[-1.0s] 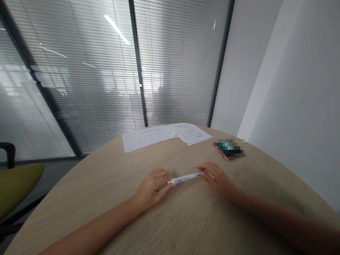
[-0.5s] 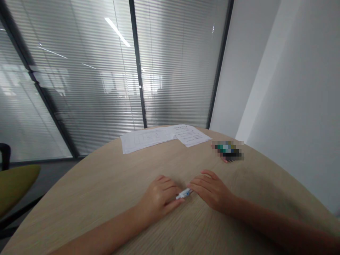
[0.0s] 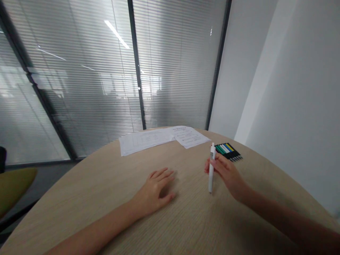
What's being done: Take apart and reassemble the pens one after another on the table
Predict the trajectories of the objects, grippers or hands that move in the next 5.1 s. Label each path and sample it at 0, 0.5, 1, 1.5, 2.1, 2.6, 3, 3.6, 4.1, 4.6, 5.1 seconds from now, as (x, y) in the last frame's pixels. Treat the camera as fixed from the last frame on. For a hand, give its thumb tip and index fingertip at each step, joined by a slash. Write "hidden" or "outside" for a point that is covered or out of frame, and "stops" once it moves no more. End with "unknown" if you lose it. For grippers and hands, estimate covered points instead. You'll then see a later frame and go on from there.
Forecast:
white pen: (211, 169) (210, 175) (219, 187) (221, 181) (221, 178) (221, 181) (221, 179) (216, 183) (210, 165) (212, 167) (218, 169)
right hand: (209, 162)/(208, 164) (209, 161)/(207, 160) (214, 157)/(223, 171) (219, 150)/(224, 166) (220, 150)/(226, 165) (220, 152)/(228, 165) (220, 151)/(227, 164) (208, 162)/(209, 168) (210, 168)/(205, 163) (214, 169)/(209, 168) (234, 179)/(234, 180)

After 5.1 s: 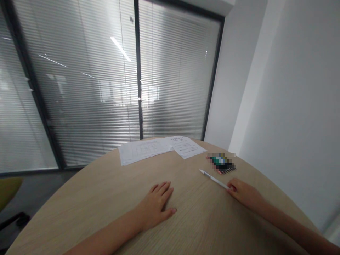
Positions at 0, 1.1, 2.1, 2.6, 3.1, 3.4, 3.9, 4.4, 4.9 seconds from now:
white pen: (215, 180) (212, 167) (211, 165) stops
right hand: (230, 189)/(230, 191) (215, 174)/(215, 174) (215, 171)/(218, 173) (216, 171)/(217, 175) (213, 172)/(215, 170) (216, 171)/(219, 173) (216, 172)/(219, 174) (195, 168)/(195, 168) (190, 167)/(189, 166)

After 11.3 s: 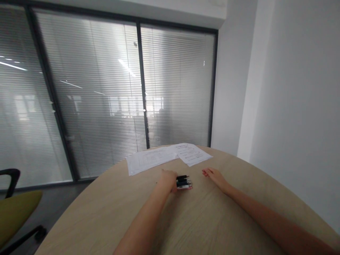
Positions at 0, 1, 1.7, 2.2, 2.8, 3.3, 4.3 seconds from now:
bunch of assorted pens: (178, 183) (146, 183) (148, 181) (147, 182) (147, 184) (146, 181) (132, 186)
left hand: (176, 195)/(176, 181) (139, 185)/(140, 182) (148, 176)/(147, 168) (154, 173)/(154, 168) (152, 193)/(151, 173) (151, 187)/(147, 172) (131, 193)/(138, 176)

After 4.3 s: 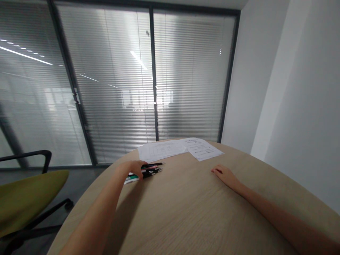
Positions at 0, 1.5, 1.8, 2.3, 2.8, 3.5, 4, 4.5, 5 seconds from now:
green pen with black grip: hidden (162, 160) (189, 158) (196, 165) (199, 166) (196, 167) (203, 171) (178, 158) (196, 170)
left hand: (141, 179)/(148, 165) (162, 150)/(161, 150) (179, 150)/(179, 152) (189, 165)/(187, 169) (189, 166)/(188, 171) (186, 164)/(186, 167) (194, 179)/(196, 178) (189, 168)/(187, 167) (208, 186)/(205, 181)
right hand: (214, 170)/(212, 174) (214, 170)/(212, 174) (213, 169)/(211, 173) (212, 167)/(213, 173) (214, 164)/(215, 174) (211, 170)/(213, 175) (215, 162)/(215, 168) (216, 162)/(211, 166) (204, 170)/(201, 170)

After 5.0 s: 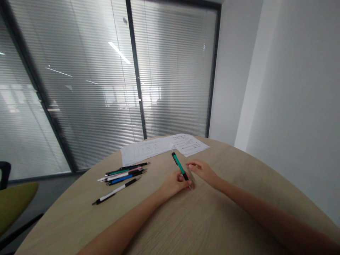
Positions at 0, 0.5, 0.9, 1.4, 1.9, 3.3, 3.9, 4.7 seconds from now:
green pen with black grip: (181, 168) (185, 173) (176, 168) (163, 160) (166, 168) (161, 170) (160, 169) (164, 167)
left hand: (193, 183)/(190, 178) (179, 160)/(194, 169) (169, 150)/(179, 170) (153, 144)/(159, 158) (162, 147)/(165, 164) (160, 147)/(158, 161) (158, 147)/(156, 160) (151, 146)/(158, 160)
right hand: (189, 167)/(187, 167) (184, 171)/(183, 172) (191, 162)/(185, 161) (212, 155)/(209, 157) (211, 156)/(208, 158) (210, 157)/(207, 160) (210, 158)/(207, 161) (195, 164)/(194, 167)

